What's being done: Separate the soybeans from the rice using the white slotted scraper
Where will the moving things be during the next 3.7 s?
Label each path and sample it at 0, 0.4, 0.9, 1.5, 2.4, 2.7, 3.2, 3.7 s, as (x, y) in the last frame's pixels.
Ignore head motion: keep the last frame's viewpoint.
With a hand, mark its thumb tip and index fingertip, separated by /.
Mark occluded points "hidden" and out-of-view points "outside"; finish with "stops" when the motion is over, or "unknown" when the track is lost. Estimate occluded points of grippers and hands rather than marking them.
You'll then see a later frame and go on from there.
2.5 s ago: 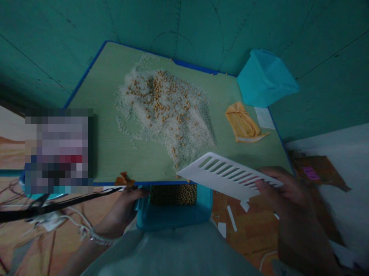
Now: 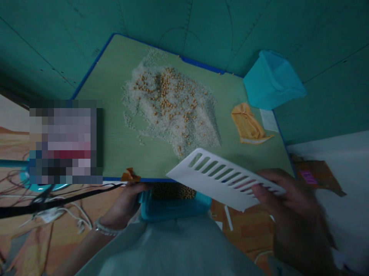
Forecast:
white slotted scraper: (223, 178) (232, 166) (236, 173) (237, 165) (225, 153) (221, 153) (214, 156) (215, 153)
right hand: (251, 183)/(248, 181) (256, 169)/(254, 169) (262, 174)/(263, 174) (264, 166)/(264, 163) (251, 158)/(249, 156) (246, 159)/(244, 154) (240, 163)/(237, 160) (239, 157)/(238, 155)

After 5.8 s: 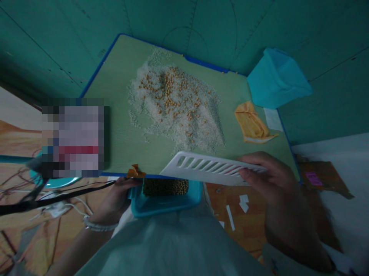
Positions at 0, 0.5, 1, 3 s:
white slotted scraper: (210, 169) (249, 147) (240, 143) (207, 142)
right hand: (238, 171)/(235, 167) (275, 152)/(277, 149) (263, 146)/(262, 145) (231, 142)/(229, 141)

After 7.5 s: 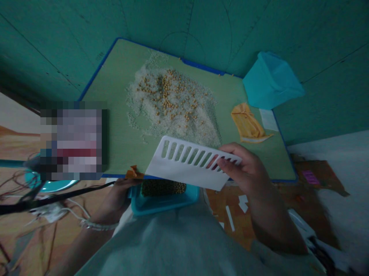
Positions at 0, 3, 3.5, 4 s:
white slotted scraper: (191, 163) (222, 142) (226, 146) (220, 155)
left hand: (144, 181)/(140, 175) (148, 183)/(145, 170) (151, 179)/(145, 167) unknown
right hand: (216, 163)/(214, 162) (244, 137)/(243, 136) (249, 142)/(248, 140) (244, 150)/(240, 149)

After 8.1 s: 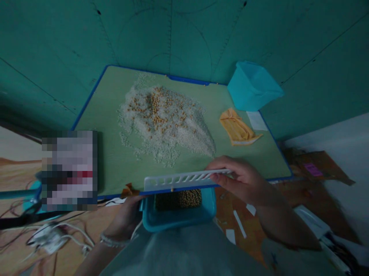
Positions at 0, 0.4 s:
white slotted scraper: (187, 181) (197, 160)
left hand: (152, 196)/(146, 193) (151, 200)/(148, 183)
right hand: (211, 179)/(205, 178) (221, 162)/(217, 159)

